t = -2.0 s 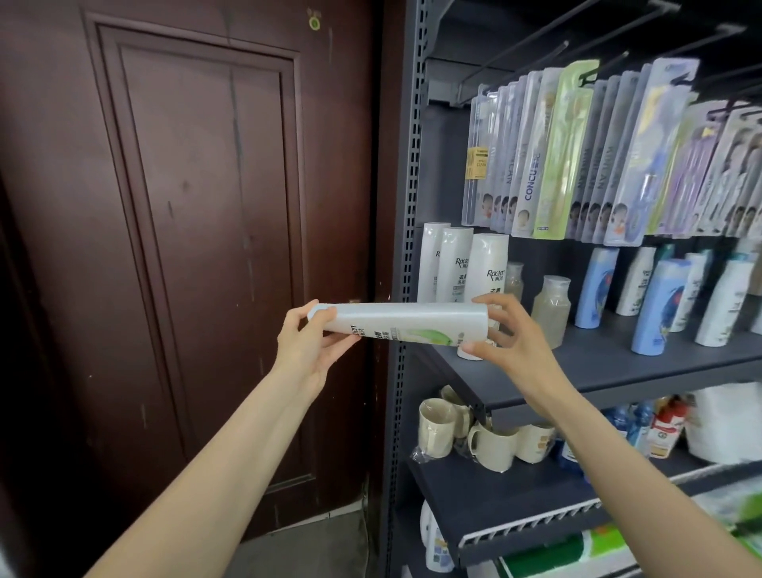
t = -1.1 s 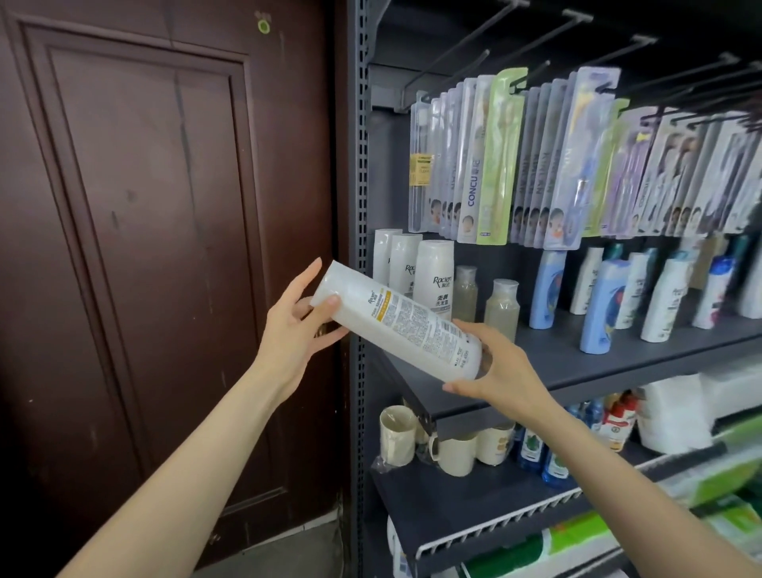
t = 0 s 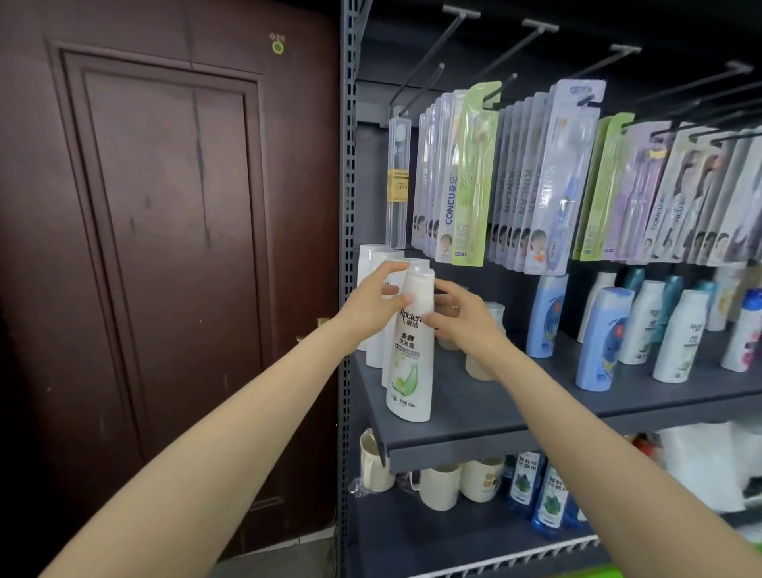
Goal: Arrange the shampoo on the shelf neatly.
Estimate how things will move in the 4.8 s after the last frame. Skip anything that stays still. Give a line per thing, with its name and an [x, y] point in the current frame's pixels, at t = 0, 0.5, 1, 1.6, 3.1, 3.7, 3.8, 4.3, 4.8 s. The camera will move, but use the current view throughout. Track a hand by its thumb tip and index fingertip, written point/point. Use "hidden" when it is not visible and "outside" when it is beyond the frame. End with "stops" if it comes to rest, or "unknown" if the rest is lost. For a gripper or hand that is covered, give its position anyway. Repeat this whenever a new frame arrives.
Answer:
white shampoo bottle with light green graphic: [412, 346] [421, 346] [431, 348] [408, 344] [374, 339] stops
white shampoo bottle with gold graphic: [389, 340] [389, 340] [389, 340] [395, 324] [228, 287] [229, 302] [230, 301] [234, 308] [239, 315]
left hand: [413, 291]/[412, 264] [419, 322]/[408, 278] [423, 318]/[413, 288] [415, 287]/[421, 253] [203, 268]/[196, 238] [187, 289]/[187, 267] [191, 290]/[190, 267] [197, 288]/[199, 275] [203, 316]/[197, 278]
right hand: [419, 318]/[421, 279] [441, 286]/[425, 273] [432, 279]/[424, 270] [412, 276]/[417, 265] [265, 343]/[252, 270] [274, 340]/[282, 293] [271, 338]/[275, 291] [270, 339]/[287, 290] [282, 359]/[275, 316]

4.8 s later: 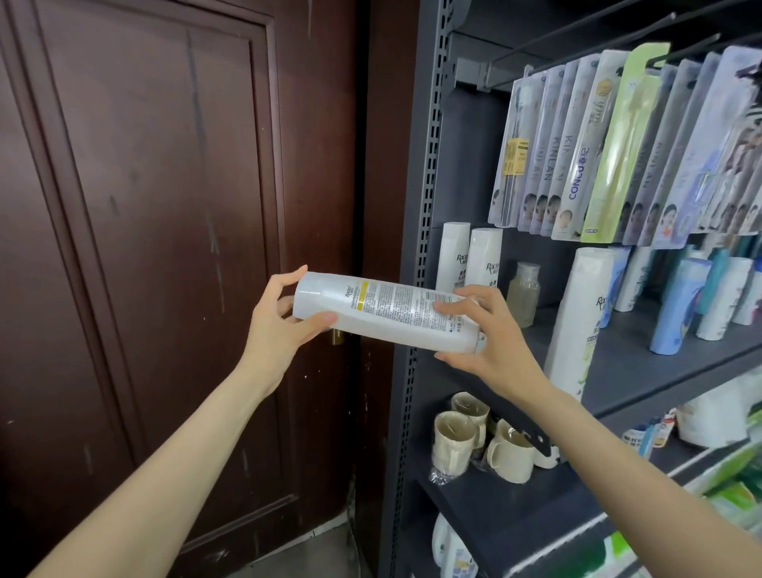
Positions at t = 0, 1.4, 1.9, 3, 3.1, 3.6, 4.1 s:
white shampoo bottle with gold graphic: [388, 312] [465, 287] [523, 303] [530, 308] stops
white shampoo bottle with dark green graphic: [481, 272] [481, 272] [481, 272] [507, 283] [504, 283] [498, 281] [462, 280]
left hand: [336, 317]/[310, 269] [473, 258]/[449, 217] [559, 260]/[523, 228] [495, 245]/[488, 220] [500, 251]/[491, 220] [487, 266]/[470, 239] [440, 252]/[420, 227]
right hand: [437, 357]/[436, 310] [511, 284]/[506, 259] [573, 261]/[569, 235] [543, 253]/[538, 229] [542, 256]/[537, 232] [544, 265]/[536, 234] [467, 283]/[462, 249]

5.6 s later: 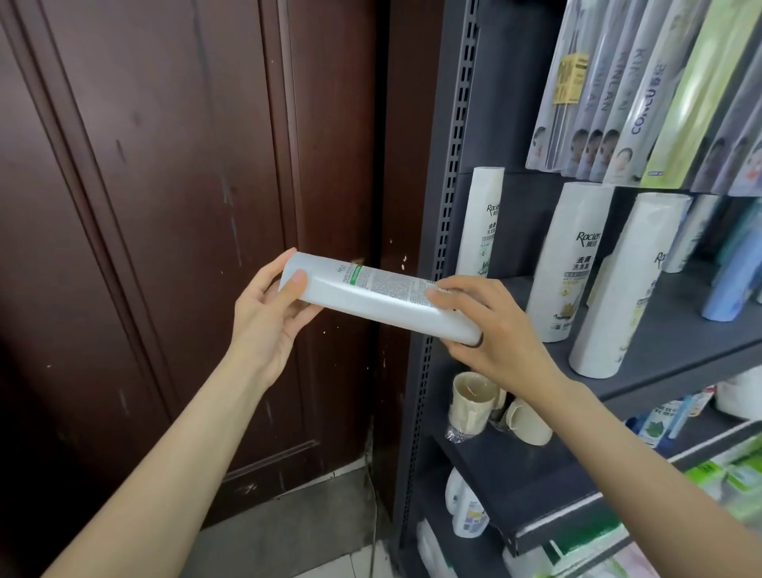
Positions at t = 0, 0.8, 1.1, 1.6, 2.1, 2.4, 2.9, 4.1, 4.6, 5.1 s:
white shampoo bottle with dark green graphic: [381, 297] [437, 247] [499, 221] [536, 228] [534, 238] [540, 236] [532, 226] stops
white shampoo bottle with dark green graphic: [480, 232] [480, 232] [480, 232] [480, 232] [480, 232] [480, 232] [480, 233] [444, 221] [418, 242] [421, 250]
left hand: [304, 275]/[299, 253] [411, 232]/[379, 192] [500, 212]/[464, 163] [550, 208]/[519, 174] [527, 231]/[518, 188] [536, 217]/[522, 184] [502, 173]/[497, 142] [432, 173]/[411, 136] [363, 204]/[344, 187] [347, 228]/[351, 221]
right hand: [445, 334]/[431, 291] [465, 311]/[460, 271] [550, 223]/[541, 193] [603, 187]/[583, 179] [595, 195]/[581, 179] [594, 193]/[581, 180] [570, 177]/[562, 185] [470, 264]/[469, 195] [470, 300]/[469, 225] [495, 254]/[484, 243]

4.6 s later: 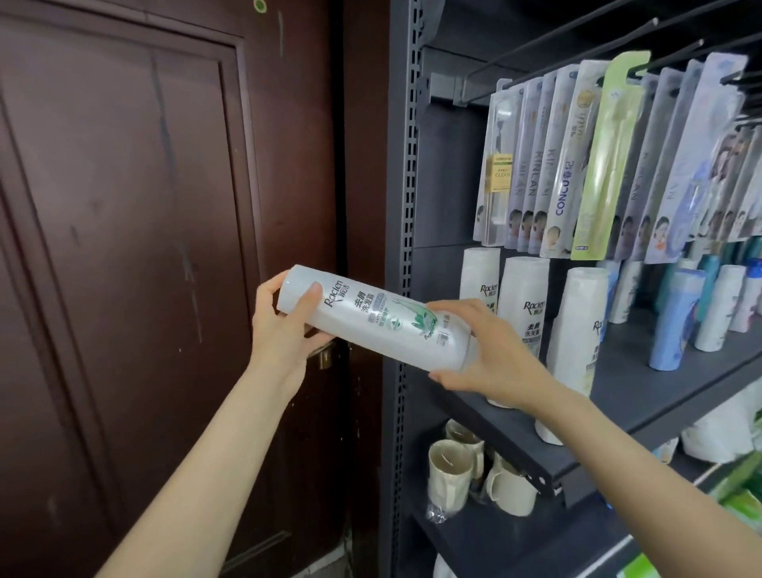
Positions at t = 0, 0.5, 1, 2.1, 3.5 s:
white shampoo bottle with dark green graphic: [377, 319] [370, 332] [376, 343] [438, 281] [469, 288]
left hand: [320, 289]/[302, 272] [305, 313]/[311, 302] [319, 303]/[321, 323] [418, 258]/[420, 224] [455, 274]/[450, 234]
right hand: [430, 377]/[422, 303] [450, 331]/[438, 320] [454, 314]/[439, 334] [534, 244]/[523, 230] [527, 263]/[514, 255]

